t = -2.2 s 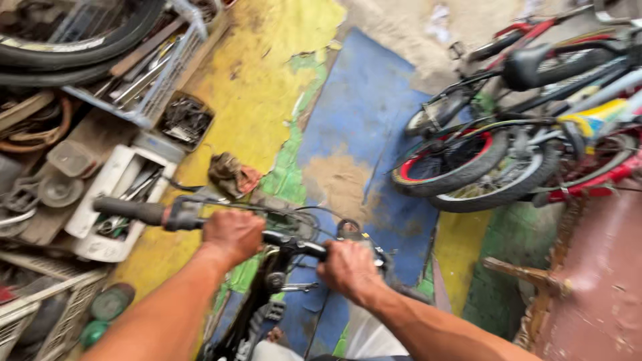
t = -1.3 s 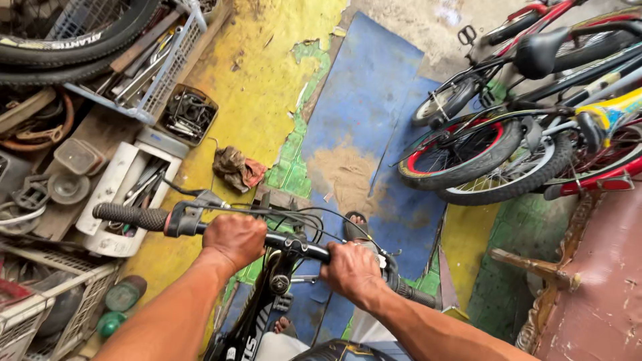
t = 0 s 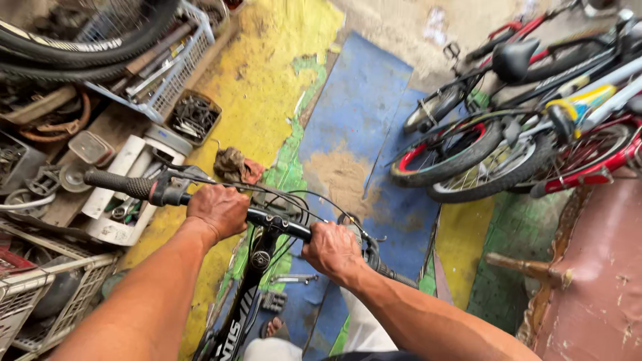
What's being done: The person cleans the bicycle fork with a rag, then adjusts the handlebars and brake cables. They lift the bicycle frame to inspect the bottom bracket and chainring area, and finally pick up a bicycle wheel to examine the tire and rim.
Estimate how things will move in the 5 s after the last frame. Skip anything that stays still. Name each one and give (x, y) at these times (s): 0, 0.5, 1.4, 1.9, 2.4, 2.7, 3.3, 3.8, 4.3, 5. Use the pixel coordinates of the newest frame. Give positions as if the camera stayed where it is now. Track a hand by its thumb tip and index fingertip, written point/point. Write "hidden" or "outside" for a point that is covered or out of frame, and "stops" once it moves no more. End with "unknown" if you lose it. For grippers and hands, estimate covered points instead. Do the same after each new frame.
black Atlantis bicycle frame with handlebars: (257, 266) (263, 258) (261, 261) (259, 265) (266, 257) (265, 258) (268, 261) stops
left hand: (240, 221)/(234, 213) (244, 217)/(240, 213) (245, 216)/(242, 212) (243, 219)/(236, 213) (248, 214)/(244, 213) (246, 213)/(242, 208) (251, 215)/(246, 211) (254, 218)/(247, 208) (251, 218)/(247, 214) (253, 220)/(247, 215)
right hand: (313, 241)/(317, 241) (315, 236)/(318, 236) (316, 237)/(320, 237) (316, 240)/(320, 241) (319, 233)/(322, 232) (320, 233)/(323, 233) (323, 231)/(326, 230) (326, 233)/(330, 232) stops

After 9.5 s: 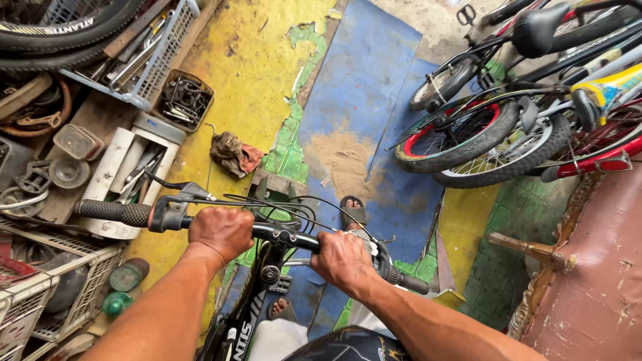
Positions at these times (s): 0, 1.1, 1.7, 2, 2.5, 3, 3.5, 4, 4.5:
black Atlantis bicycle frame with handlebars: (266, 279) (250, 261) (258, 262) (249, 283) (243, 313) (238, 343) (235, 359) outside outside
left hand: (243, 231)/(239, 230) (225, 205)/(222, 195) (230, 262)/(208, 242) (260, 296)/(234, 280) (261, 328)/(235, 314) (298, 351)/(274, 342) (304, 354)/(278, 354) outside/(275, 355) (312, 355)/(285, 347)
right hand: (321, 250)/(325, 251) (305, 234)/(314, 233) (300, 227)/(315, 212) (303, 229)/(320, 216) (312, 211)/(321, 190) (310, 221)/(314, 195) (313, 244)/(305, 213) (324, 283)/(318, 248) (345, 314)/(338, 279)

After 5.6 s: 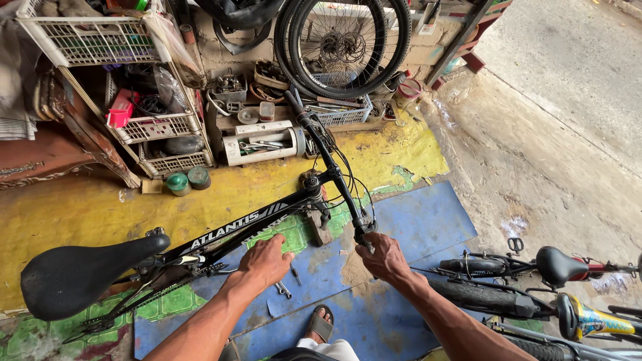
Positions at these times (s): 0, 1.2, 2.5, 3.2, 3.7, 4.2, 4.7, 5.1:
black Atlantis bicycle frame with handlebars: (246, 223) (243, 225) (243, 225) (246, 221) (242, 222) (239, 231) (241, 240) (245, 245)
left hand: (290, 255)/(282, 240) (279, 289)/(269, 280) (274, 261)/(264, 257) (248, 238)/(239, 234) (223, 231)/(216, 230) (203, 227)/(194, 229) (184, 235)/(174, 236) (187, 248)/(174, 251)
right hand: (359, 247)/(363, 237) (344, 263)/(351, 250) (309, 239)/(313, 229) (283, 221)/(289, 211) (273, 209)/(279, 205) (276, 197)/(282, 188) (285, 198)/(293, 186) (294, 202)/(305, 193)

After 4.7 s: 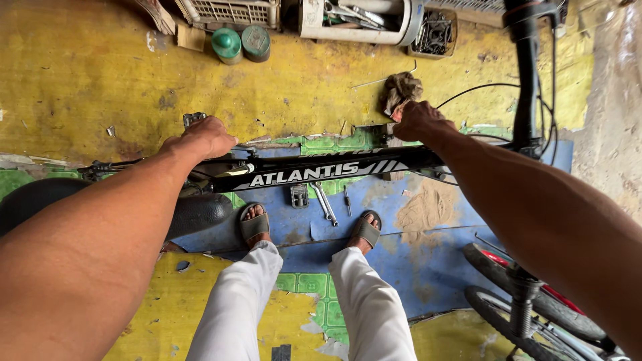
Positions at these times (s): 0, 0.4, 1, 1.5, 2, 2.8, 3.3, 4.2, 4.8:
black Atlantis bicycle frame with handlebars: (311, 171) (313, 176) (316, 181) (319, 197) (329, 220) (335, 196) (338, 202) (340, 205) (343, 207)
left hand: (235, 141)/(220, 134) (235, 155)/(218, 151) (236, 173)/(222, 171) (240, 193)/(229, 185) (239, 201)/(231, 195) (249, 204)/(240, 208) (252, 208)/(240, 216) (255, 209)/(243, 213) (260, 206)/(252, 212)
right hand: (391, 130)/(404, 111) (396, 135)/(414, 123) (413, 140)/(419, 127) (422, 149)/(425, 151) (423, 163)/(431, 165) (414, 171)/(426, 180) (412, 179)/(433, 187) (417, 148)/(433, 156) (407, 157)/(415, 169)

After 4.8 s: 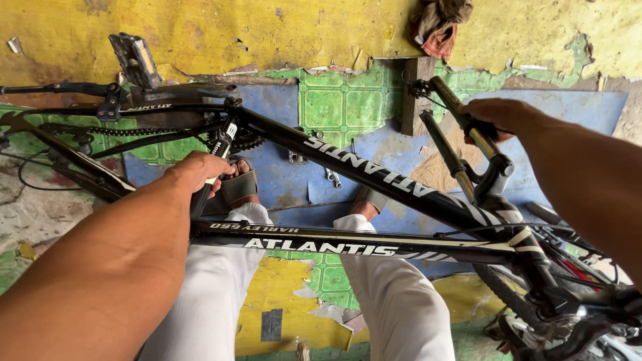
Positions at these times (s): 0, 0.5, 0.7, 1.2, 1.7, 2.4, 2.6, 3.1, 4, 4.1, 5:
black Atlantis bicycle frame with handlebars: (356, 172) (353, 168) (354, 159) (337, 137) (338, 108) (336, 61) (333, 67) (319, 70) (303, 41) (298, 46) (303, 60)
left hand: (243, 166)/(233, 173) (234, 178)/(223, 182) (232, 168)/(224, 173) (199, 137)/(190, 145) (183, 91)/(165, 102) (151, 20)/(116, 37) (147, 15)/(115, 33) (151, 24)/(137, 42) outside outside (173, 19)/(108, 8)
right hand: (446, 106)/(454, 123) (445, 102)/(451, 114) (448, 84)/(458, 101) (457, 53)/(463, 75) (491, 2)/(487, 38) outside outside (560, 16)/(568, 21) outside/(550, 5) (528, 2)/(537, 11) (478, 39)/(488, 44)

